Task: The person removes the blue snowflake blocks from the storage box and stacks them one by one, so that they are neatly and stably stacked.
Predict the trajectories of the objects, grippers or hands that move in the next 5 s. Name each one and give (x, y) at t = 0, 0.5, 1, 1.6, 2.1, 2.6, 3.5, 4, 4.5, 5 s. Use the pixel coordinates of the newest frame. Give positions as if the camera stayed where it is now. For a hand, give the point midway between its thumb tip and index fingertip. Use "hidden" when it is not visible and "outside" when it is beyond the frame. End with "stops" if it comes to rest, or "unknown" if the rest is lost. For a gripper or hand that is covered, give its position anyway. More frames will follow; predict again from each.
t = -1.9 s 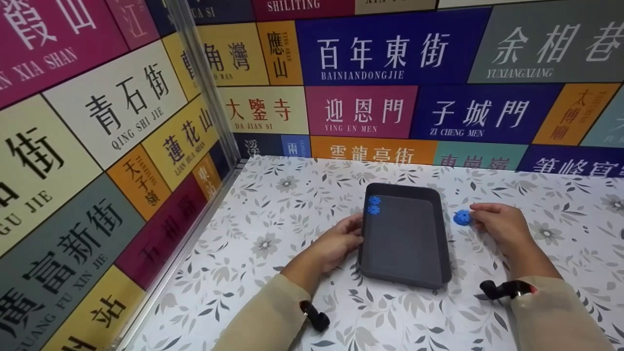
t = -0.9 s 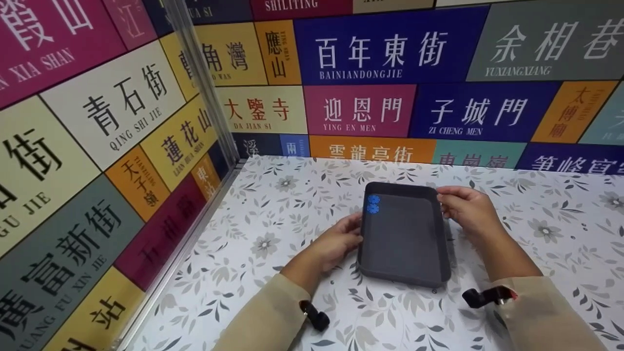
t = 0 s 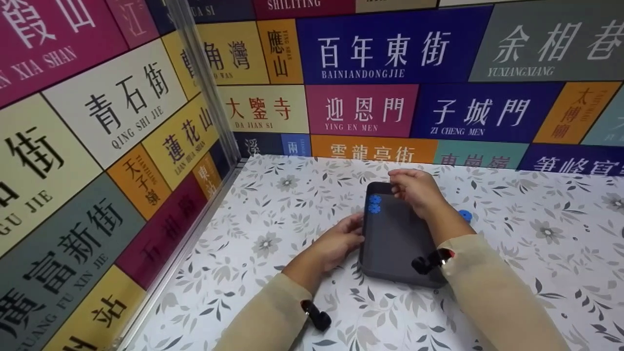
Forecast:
blue snowflake block: (374, 209) (374, 209) (374, 209) (374, 209) (374, 209) (373, 212) (375, 208) (377, 193) (408, 195) (460, 196)
right hand: (394, 171) (394, 181) (384, 198) (382, 203) (381, 205) (382, 207) (385, 202) (387, 184) (419, 183) (468, 188)

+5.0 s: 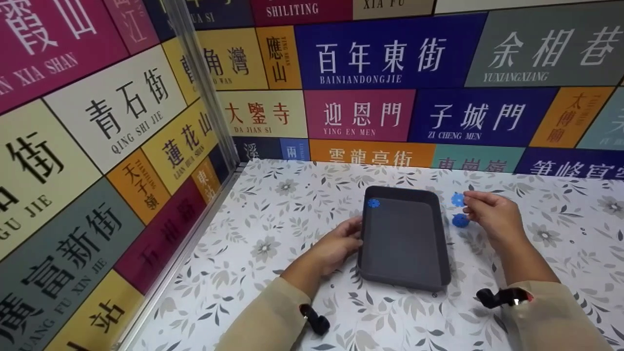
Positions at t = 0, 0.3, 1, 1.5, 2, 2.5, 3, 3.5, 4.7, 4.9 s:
blue snowflake block: (457, 200) (463, 212) (461, 217) stops
right hand: (466, 191) (471, 202) (472, 207) (470, 196) (442, 195) (424, 189) (406, 172) (395, 174) (381, 197) (381, 200)

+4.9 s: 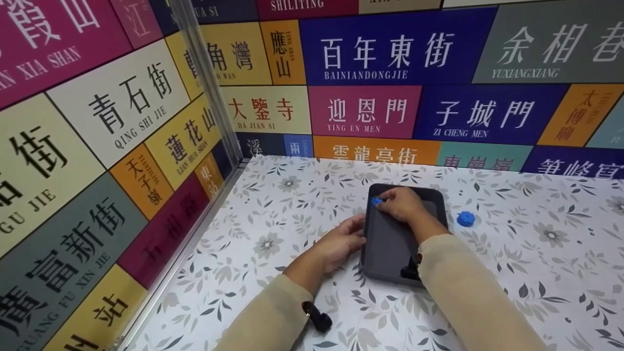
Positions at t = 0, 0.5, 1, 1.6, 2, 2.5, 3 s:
blue snowflake block: (376, 201) (379, 200) (384, 195) (422, 178) (458, 194) (475, 210) (468, 216)
right hand: (385, 197) (389, 195) (393, 186) (432, 171) (468, 186) (484, 203) (478, 207)

